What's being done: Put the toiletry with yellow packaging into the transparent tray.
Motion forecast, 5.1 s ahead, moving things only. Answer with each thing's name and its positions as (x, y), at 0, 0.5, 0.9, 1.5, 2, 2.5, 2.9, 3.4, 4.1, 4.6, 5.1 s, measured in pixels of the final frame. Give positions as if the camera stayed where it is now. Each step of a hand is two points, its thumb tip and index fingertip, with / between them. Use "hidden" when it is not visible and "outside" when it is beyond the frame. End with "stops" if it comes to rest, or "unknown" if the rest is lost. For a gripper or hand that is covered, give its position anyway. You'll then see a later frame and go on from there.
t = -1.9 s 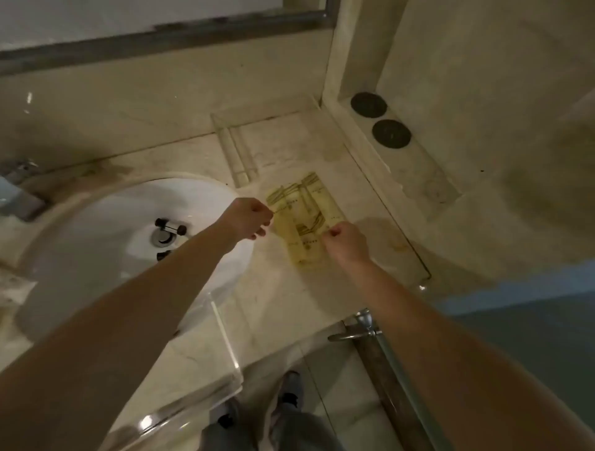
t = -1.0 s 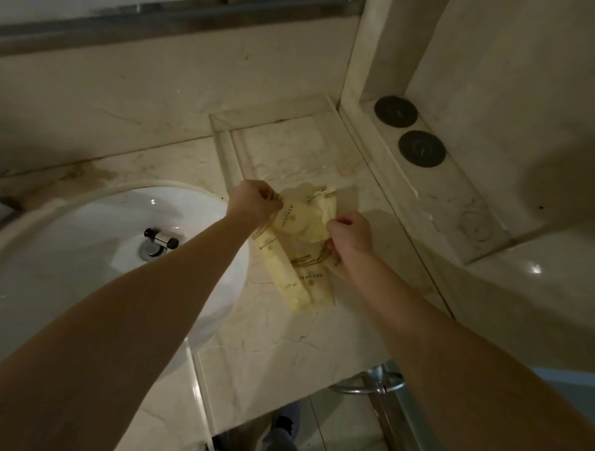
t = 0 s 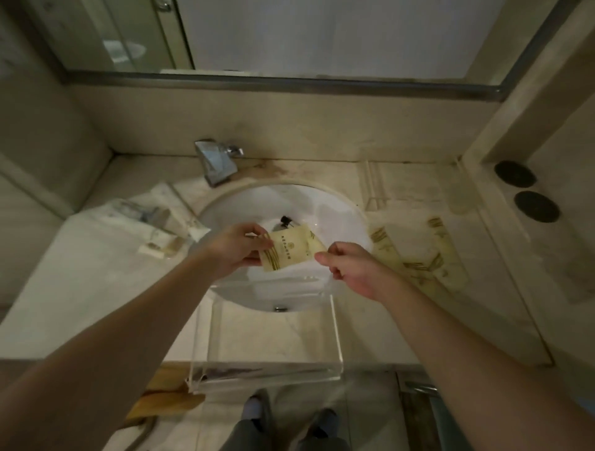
square yellow sachet: (286, 247) (233, 277) (233, 303) (229, 324) (224, 325) (228, 321) (234, 331) stops
square yellow sachet: (313, 244) (270, 285) (273, 323) (262, 349) (225, 365) (221, 366) (230, 366) stops
square yellow sachet: (443, 269) (443, 269) (443, 269) (443, 269) (443, 269) (443, 269) (443, 269) (443, 269) (443, 269) (461, 284) (462, 279)
left hand: (271, 245)/(267, 241) (225, 275)/(227, 266) (210, 296)/(218, 292) (212, 302)/(226, 302) (207, 315)/(222, 308) (206, 311)/(222, 301) (221, 295)/(235, 284) (335, 274)/(338, 272) (421, 279)/(412, 258) (411, 259)/(412, 264) (396, 250)/(402, 251)
right hand: (315, 260)/(333, 262) (277, 291)/(278, 256) (274, 308)/(274, 304) (260, 335)/(251, 326) (225, 354)/(224, 335) (228, 349)/(228, 332) (296, 300)/(301, 307) (413, 303)/(414, 305) (454, 283)/(463, 283) (478, 287)/(472, 277) (486, 283)/(478, 282)

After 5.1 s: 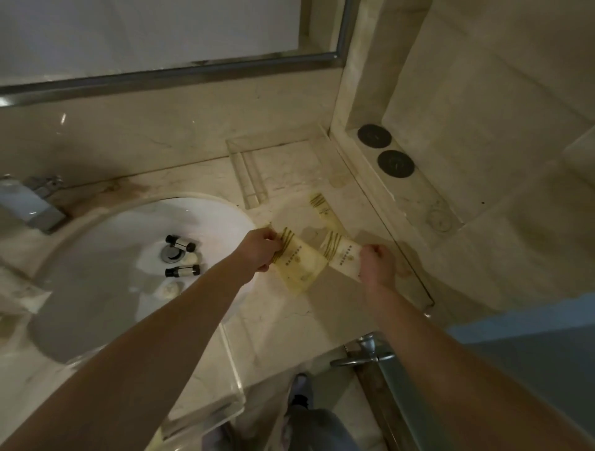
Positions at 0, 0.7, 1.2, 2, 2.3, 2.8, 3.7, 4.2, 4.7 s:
square yellow sachet: (299, 259) (106, 332) (76, 409) (84, 419) (92, 412) (94, 410) outside outside outside
square yellow sachet: (343, 255) (204, 324) (180, 405) (186, 406) (183, 412) (185, 408) (175, 424) (159, 432) (159, 432)
left hand: (278, 245)/(282, 245) (100, 328)/(88, 324) (69, 403)/(76, 377) outside/(94, 404) (77, 412)/(85, 384) (90, 393)/(94, 380) outside/(120, 408) (94, 412)/(88, 398) (144, 326)/(140, 330)
right hand: (365, 252)/(359, 252) (220, 296)/(209, 300) (190, 372)/(185, 376) (202, 371)/(194, 370) (194, 370)/(187, 363) (148, 366)/(155, 338) (200, 393)/(200, 363) (167, 353)/(175, 345) (210, 315)/(214, 318)

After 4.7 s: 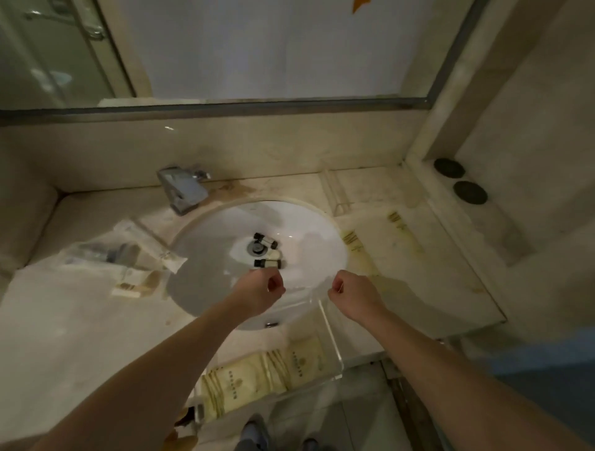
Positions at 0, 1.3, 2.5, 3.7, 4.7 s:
long yellow packet: (361, 257) (371, 261) (268, 337) stops
long yellow packet: (405, 234) (419, 230) (268, 295) (263, 321) (260, 318)
left hand: (281, 287)/(279, 289) (364, 244)/(353, 245) (232, 337)/(231, 333) (225, 330)/(229, 324) (214, 313)/(219, 306)
right hand: (331, 289)/(334, 292) (423, 249)/(428, 249) (297, 285)/(293, 284) (282, 303)/(295, 287) (282, 278)/(292, 284)

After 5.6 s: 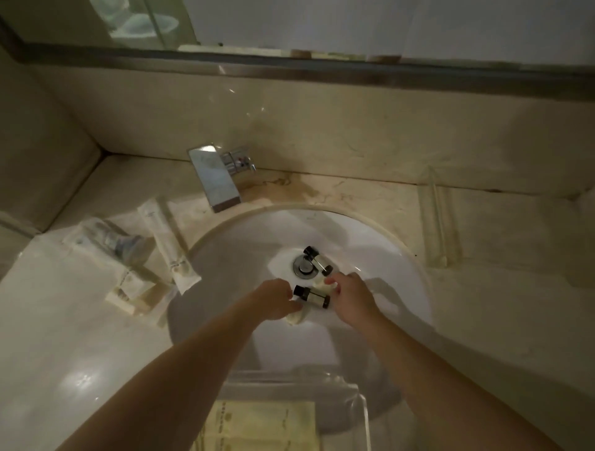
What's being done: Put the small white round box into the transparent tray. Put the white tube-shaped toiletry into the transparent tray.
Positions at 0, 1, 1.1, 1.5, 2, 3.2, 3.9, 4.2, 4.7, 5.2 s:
small round white soap: (294, 315) (292, 289) (290, 290) (286, 348) (296, 407) (317, 417) (340, 401) stops
small round white soap: (325, 286) (333, 281) (338, 289) (348, 361) (348, 429) hidden (344, 439) stops
left hand: (300, 301)/(287, 296) (294, 288)/(295, 278) (291, 302)/(295, 282) (278, 382)/(296, 342) outside/(311, 416) outside/(319, 412) (264, 417)/(276, 399) (257, 413)/(269, 400) (239, 401)/(250, 391) (148, 383)/(157, 374)
right hand: (337, 290)/(325, 281) (332, 269)/(328, 269) (335, 274)/(334, 280) (332, 380)/(334, 338) outside/(341, 415) outside/(314, 399) (331, 429)/(338, 382) (335, 430)/(340, 402) (332, 405)/(336, 390) (225, 369)/(227, 372)

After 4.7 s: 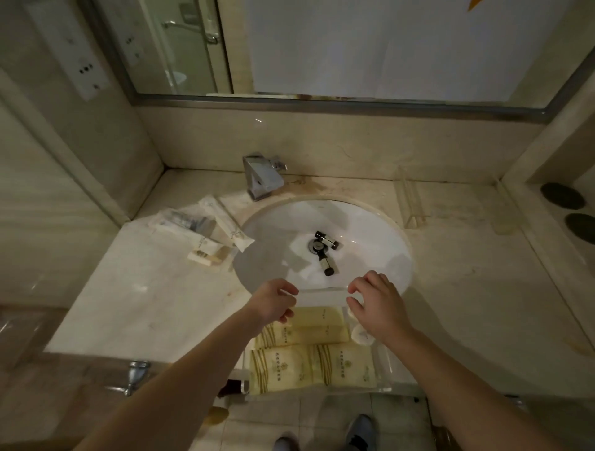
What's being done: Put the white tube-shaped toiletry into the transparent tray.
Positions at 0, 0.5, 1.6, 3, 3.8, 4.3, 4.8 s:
small translucent white packet: (205, 257) (205, 257) (205, 257) (225, 258) (294, 256) (318, 277) (321, 286)
translucent razor packet: (188, 221) (188, 221) (180, 215) (184, 219) (237, 208) (292, 251) (284, 264)
left hand: (289, 302)/(295, 297) (226, 297)/(232, 291) (201, 212)/(186, 207) (200, 226)/(193, 227) (261, 204)/(239, 202) (301, 276)/(303, 262) (294, 285)/(293, 279)
right hand: (350, 297)/(351, 290) (280, 280)/(280, 283) (225, 253)/(243, 246) (240, 261)/(239, 254) (308, 251)/(302, 243) (330, 263)/(327, 258) (346, 250)/(335, 275)

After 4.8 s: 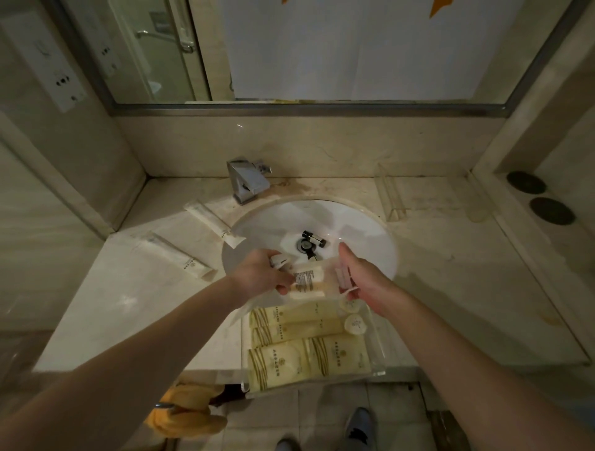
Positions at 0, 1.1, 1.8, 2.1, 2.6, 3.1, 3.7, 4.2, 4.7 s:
small translucent white packet: (316, 281) (305, 319) (307, 325) (307, 325) hidden hidden hidden hidden hidden
translucent razor packet: (280, 262) (279, 285) (308, 298) (303, 304) (297, 315) (291, 319) stops
left hand: (291, 282)/(289, 276) (285, 309)/(277, 279) (297, 311)/(296, 297) (281, 306)/(282, 301) (285, 310)/(275, 294) (280, 324)/(277, 312) (218, 270)/(214, 271) (196, 252)/(172, 259) (191, 259)/(184, 268)
right hand: (338, 245)/(328, 270) (325, 307)/(322, 299) (323, 282)/(327, 295) (337, 294)/(340, 313) (326, 291)/(333, 294) (301, 302)/(311, 301) (308, 265)/(312, 273) (248, 237)/(251, 243) (240, 238)/(239, 237)

